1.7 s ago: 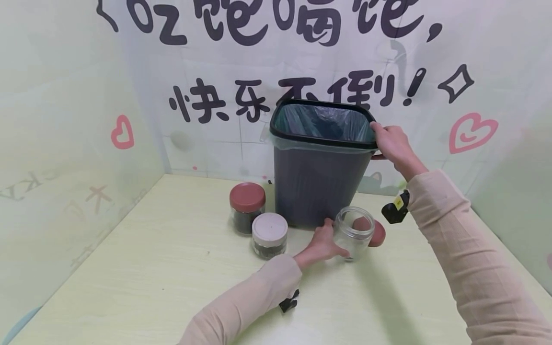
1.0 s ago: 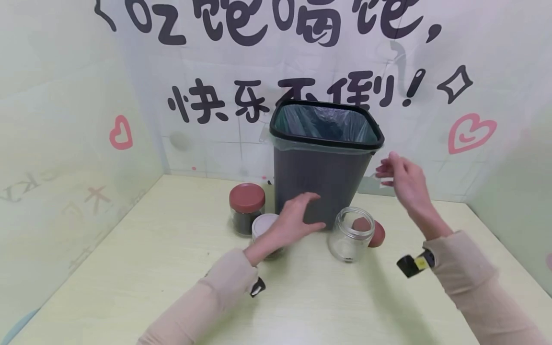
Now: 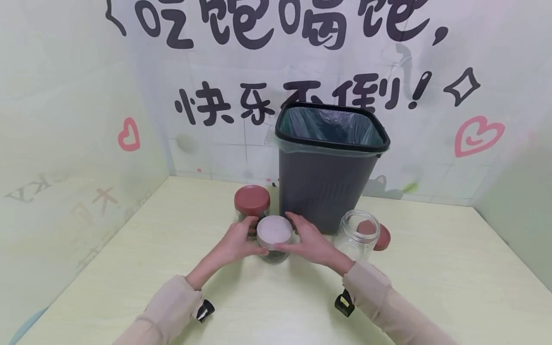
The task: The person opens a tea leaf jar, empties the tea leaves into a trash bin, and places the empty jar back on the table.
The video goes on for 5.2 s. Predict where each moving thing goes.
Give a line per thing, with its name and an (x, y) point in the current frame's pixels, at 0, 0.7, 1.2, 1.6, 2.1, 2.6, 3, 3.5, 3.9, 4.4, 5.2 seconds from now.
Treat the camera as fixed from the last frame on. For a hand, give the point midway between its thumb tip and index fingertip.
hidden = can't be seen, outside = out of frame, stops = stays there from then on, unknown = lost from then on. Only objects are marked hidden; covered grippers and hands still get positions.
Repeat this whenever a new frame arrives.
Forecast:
short glass tea jar: (274, 252) (282, 253) (297, 259) (300, 260) stops
white jar lid: (274, 231) (283, 234) (297, 240) (301, 240) stops
left hand: (255, 235) (266, 243) (284, 247) (291, 250) stops
right hand: (273, 229) (278, 234) (292, 239) stops

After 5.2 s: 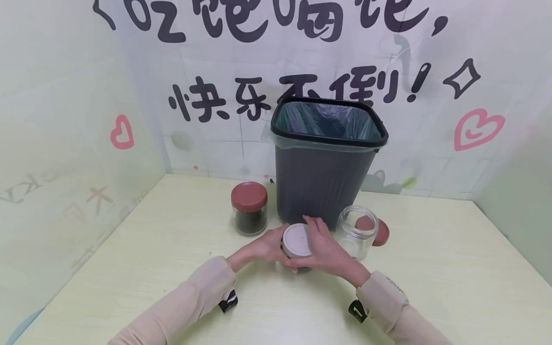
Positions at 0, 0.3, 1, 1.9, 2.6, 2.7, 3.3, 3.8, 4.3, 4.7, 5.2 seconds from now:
tall empty glass jar: (356, 232) (356, 232) (356, 232) (356, 232) (356, 232) (356, 232) (356, 232) (356, 232) (356, 232) (363, 228) (367, 223)
red jar lid: (375, 231) (375, 231) (375, 231) (375, 231) (375, 231) (375, 231) (375, 231) (375, 231) (375, 231) (380, 227) (384, 223)
white jar lid: (298, 241) (297, 240) (298, 240) (298, 243) (297, 241) (297, 240) (302, 236) (329, 257) (329, 269) (336, 265) (338, 255)
right hand: (288, 239) (287, 243) (288, 240) (291, 242) (286, 242) (287, 241) (293, 237) (317, 255) (322, 273) (331, 269) (331, 259)

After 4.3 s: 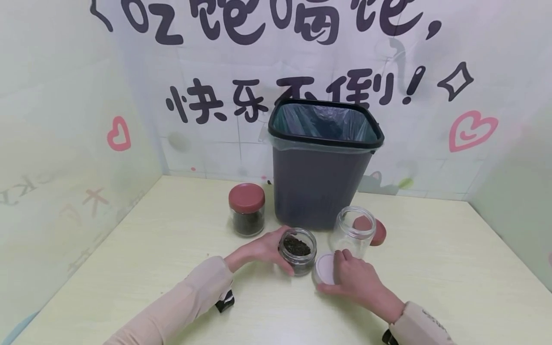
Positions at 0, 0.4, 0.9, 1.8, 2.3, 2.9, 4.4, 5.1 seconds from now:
tall empty glass jar: (353, 232) (360, 229) (363, 224) stops
red jar lid: (372, 231) (377, 227) (381, 224) stops
short glass tea jar: (298, 252) (297, 252) (297, 252) (293, 249) (288, 239) (277, 221) (270, 92) (297, 92)
white jar lid: (327, 269) (334, 266) (335, 255) (330, 244) stops
left hand: (287, 252) (287, 252) (287, 254) (284, 250) (279, 239) (271, 222) (259, 96) (282, 86)
right hand: (320, 274) (328, 270) (329, 259) (323, 247) (322, 247) (354, 211) (355, 130) (361, 135)

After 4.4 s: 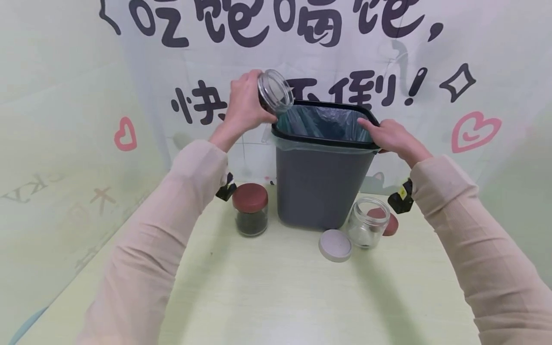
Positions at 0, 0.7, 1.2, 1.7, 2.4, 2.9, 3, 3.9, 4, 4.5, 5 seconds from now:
short glass tea jar: (273, 93) (300, 94) (304, 97) (307, 95) (311, 99) (311, 100) (311, 101) (311, 105) (310, 105) (303, 93) (287, 86)
left hand: (262, 97) (285, 88) (292, 92) (302, 89) (312, 92) (311, 100) (310, 101) (306, 106) (308, 107) (299, 86) (275, 89)

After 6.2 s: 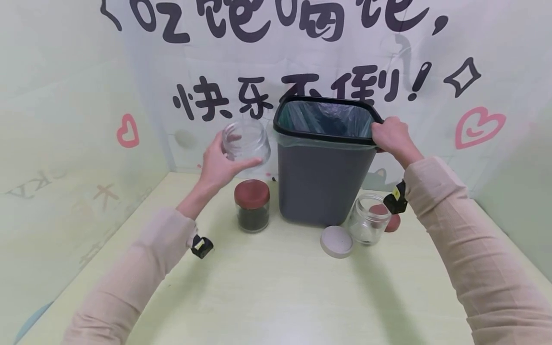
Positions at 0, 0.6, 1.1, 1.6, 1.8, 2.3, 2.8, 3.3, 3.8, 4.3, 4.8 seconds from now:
short glass tea jar: (246, 143) (280, 198) (295, 225) (303, 235) (306, 236) (311, 237) (328, 236) (340, 235) stops
white jar lid: (336, 241) (336, 241) (336, 241) (336, 241) (336, 241) (342, 244) (360, 256) (371, 259) stops
left hand: (242, 143) (272, 197) (286, 225) (292, 234) (294, 236) (301, 237) (313, 239) (324, 237) (328, 237) (328, 233) (308, 223)
right hand: (370, 129) (372, 129) (374, 128) (373, 128) (374, 128) (374, 128) (373, 129) (373, 128) (372, 126) (373, 125) (365, 185)

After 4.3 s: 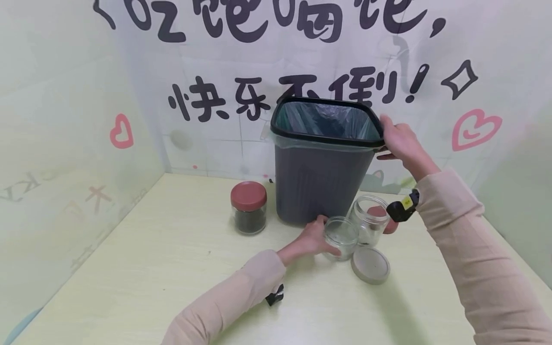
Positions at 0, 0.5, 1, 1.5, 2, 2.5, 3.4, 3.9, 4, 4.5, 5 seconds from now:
red-lidded jar of tea leaves: (249, 208) (249, 208) (249, 208) (249, 208) (248, 210) (248, 211) (271, 234) (287, 241) (288, 242) (292, 243) (294, 245)
left hand: (325, 235) (305, 225) (270, 232) (229, 217) (237, 208) (238, 208) (267, 231) (283, 240) (285, 241) (291, 243) (290, 243)
right hand: (371, 127) (363, 187) (309, 213) (272, 213) (250, 206) (254, 206) (268, 219) (280, 227) (281, 228) stops

